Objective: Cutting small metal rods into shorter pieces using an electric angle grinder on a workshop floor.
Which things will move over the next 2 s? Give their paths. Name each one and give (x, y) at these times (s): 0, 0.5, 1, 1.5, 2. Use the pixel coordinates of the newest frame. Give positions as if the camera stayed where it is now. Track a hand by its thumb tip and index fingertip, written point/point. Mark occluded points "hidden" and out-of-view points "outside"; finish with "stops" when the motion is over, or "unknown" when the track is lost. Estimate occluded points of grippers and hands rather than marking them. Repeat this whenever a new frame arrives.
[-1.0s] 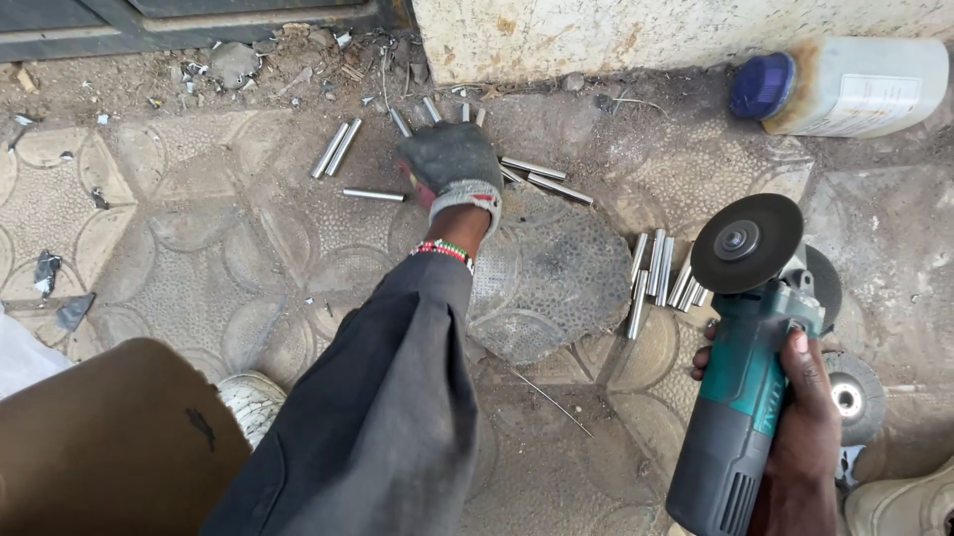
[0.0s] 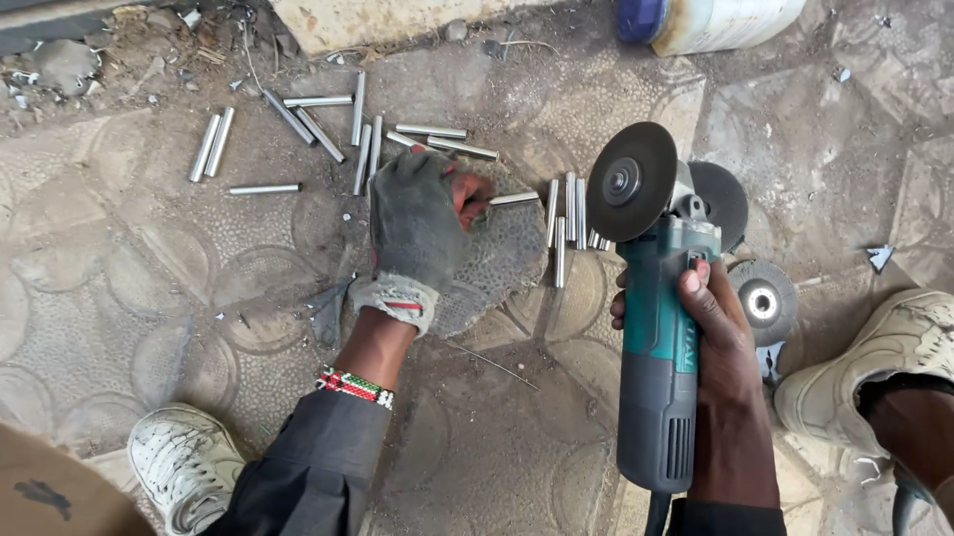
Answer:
teal angle grinder: (660, 308) (658, 319) (641, 327) (646, 342) (629, 344)
short silver metal rod: (510, 198) (526, 196) (536, 197) (535, 206) (533, 206)
left hand: (487, 194)/(491, 177) (516, 206)/(512, 183) (512, 212)/(524, 176) (504, 214)/(528, 181) (537, 196)/(507, 200)
right hand: (686, 275)/(666, 245) (662, 288)/(663, 246) (650, 290)/(640, 256) (644, 295)/(654, 255) (604, 295)/(618, 255)

